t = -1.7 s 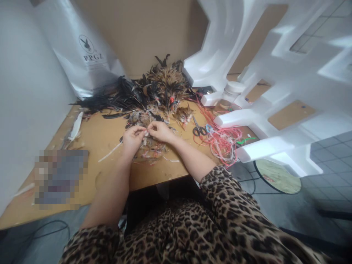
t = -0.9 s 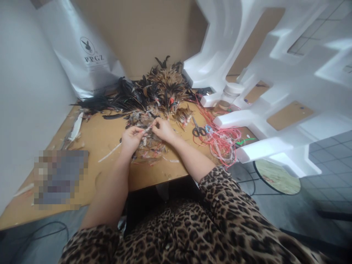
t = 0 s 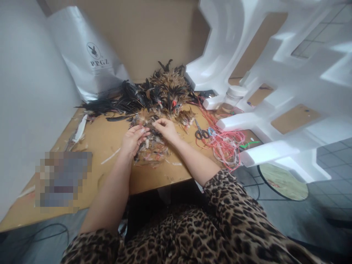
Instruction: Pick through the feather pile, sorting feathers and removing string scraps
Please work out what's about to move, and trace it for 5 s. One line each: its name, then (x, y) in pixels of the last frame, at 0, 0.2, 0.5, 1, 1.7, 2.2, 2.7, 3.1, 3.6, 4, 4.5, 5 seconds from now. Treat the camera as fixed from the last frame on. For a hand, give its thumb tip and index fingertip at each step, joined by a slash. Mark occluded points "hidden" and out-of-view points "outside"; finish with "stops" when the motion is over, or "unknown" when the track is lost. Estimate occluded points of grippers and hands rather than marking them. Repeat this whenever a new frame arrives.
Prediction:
small bunch of brown feathers: (144, 120) (146, 121) (148, 120) (147, 121) (149, 121) (148, 122) (148, 122) (147, 122) (156, 116) (188, 114) (186, 117) (186, 118)
left hand: (145, 130)/(143, 127) (147, 131)/(144, 127) (149, 132)/(146, 128) (149, 132)/(146, 132) (150, 133)/(147, 133) (151, 134)/(147, 134) (151, 134)/(147, 133) (150, 133)/(146, 134) (148, 131)/(146, 129) (143, 129)/(144, 129) (136, 127)/(137, 128) (129, 126)/(130, 129)
right hand: (153, 123)/(153, 126) (149, 129)/(150, 127) (149, 129)/(151, 130) (150, 130)/(152, 131) (150, 129)/(153, 129) (149, 130)/(151, 130) (149, 130)/(151, 130) (149, 130)/(151, 130) (159, 117)/(161, 121) (194, 111)/(194, 111) (192, 111)/(194, 102) (150, 125)/(149, 126)

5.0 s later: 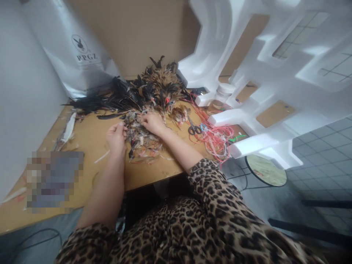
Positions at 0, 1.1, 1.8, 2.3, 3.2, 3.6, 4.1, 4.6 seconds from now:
left hand: (123, 124)/(124, 127) (138, 129)/(139, 131) (139, 128)/(140, 130) (141, 131)/(142, 133) (138, 128)/(138, 128) stops
right hand: (144, 122)/(143, 124) (141, 125)/(138, 126) (137, 125)/(139, 125) (148, 112)/(152, 116) (136, 125)/(140, 125) stops

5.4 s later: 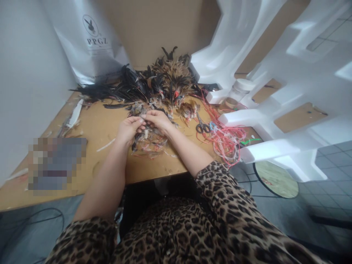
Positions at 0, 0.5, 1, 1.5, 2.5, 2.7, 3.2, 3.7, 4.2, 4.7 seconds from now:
left hand: (144, 121)/(144, 121) (146, 122)/(146, 122) (141, 118)/(141, 119) (136, 115)/(136, 117) (139, 117)/(138, 118) (143, 120)/(143, 119) (138, 116)/(137, 116) (144, 120)/(143, 120) (145, 120)/(145, 120) (143, 121)/(142, 119)
right hand: (141, 115)/(146, 118) (142, 116)/(147, 119) (155, 114)/(155, 115) (159, 121)/(157, 121) (149, 110)/(156, 113) (148, 110)/(154, 113) (144, 113)/(151, 115) (146, 111)/(151, 115) (144, 111)/(148, 116) (143, 115)/(149, 117)

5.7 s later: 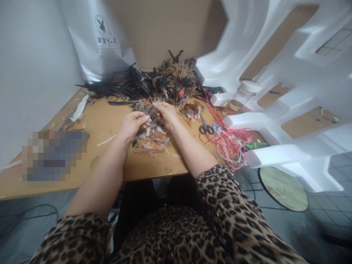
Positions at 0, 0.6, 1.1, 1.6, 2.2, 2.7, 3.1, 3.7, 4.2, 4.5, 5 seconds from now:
left hand: (151, 117)/(147, 118) (144, 113)/(141, 115) (145, 114)/(142, 116) unknown
right hand: (151, 101)/(156, 108) (154, 117)/(157, 119) (163, 133)/(164, 132) (159, 113)/(161, 115) (150, 110)/(152, 113) (149, 112)/(152, 114) (149, 112)/(152, 116) (149, 114)/(152, 116) (151, 129)/(148, 129) (149, 124)/(147, 125) (152, 115)/(150, 115)

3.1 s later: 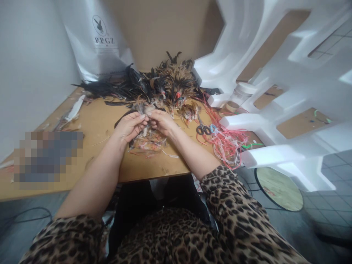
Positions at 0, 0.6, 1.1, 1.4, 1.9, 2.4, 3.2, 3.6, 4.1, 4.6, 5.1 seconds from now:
left hand: (146, 117)/(144, 117) (148, 120)/(147, 120) (139, 113)/(138, 115) (139, 113)/(138, 115) (144, 120)/(144, 118) (146, 117)/(141, 117) (148, 120)/(147, 120) (149, 123)/(149, 124) (143, 118)/(142, 119) stops
right hand: (146, 112)/(149, 116) (146, 114)/(149, 116) (148, 130)/(145, 130) (146, 125)/(145, 126) (149, 115)/(147, 116) (147, 111)/(150, 117) (146, 115)/(148, 117) (145, 115)/(148, 117) (161, 115)/(161, 117) (163, 122)/(161, 123) (155, 113)/(155, 115)

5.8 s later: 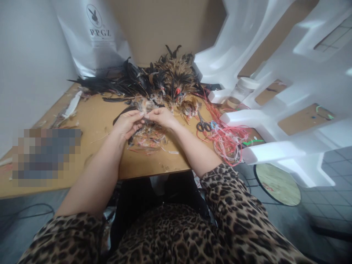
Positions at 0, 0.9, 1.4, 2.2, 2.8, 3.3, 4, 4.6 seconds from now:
right hand: (144, 117)/(146, 119) (145, 118)/(148, 116) (146, 116)/(149, 116) (160, 117)/(159, 118) (160, 115)/(159, 118) (165, 119)/(160, 118) (159, 112)/(159, 113) (147, 111)/(149, 111)

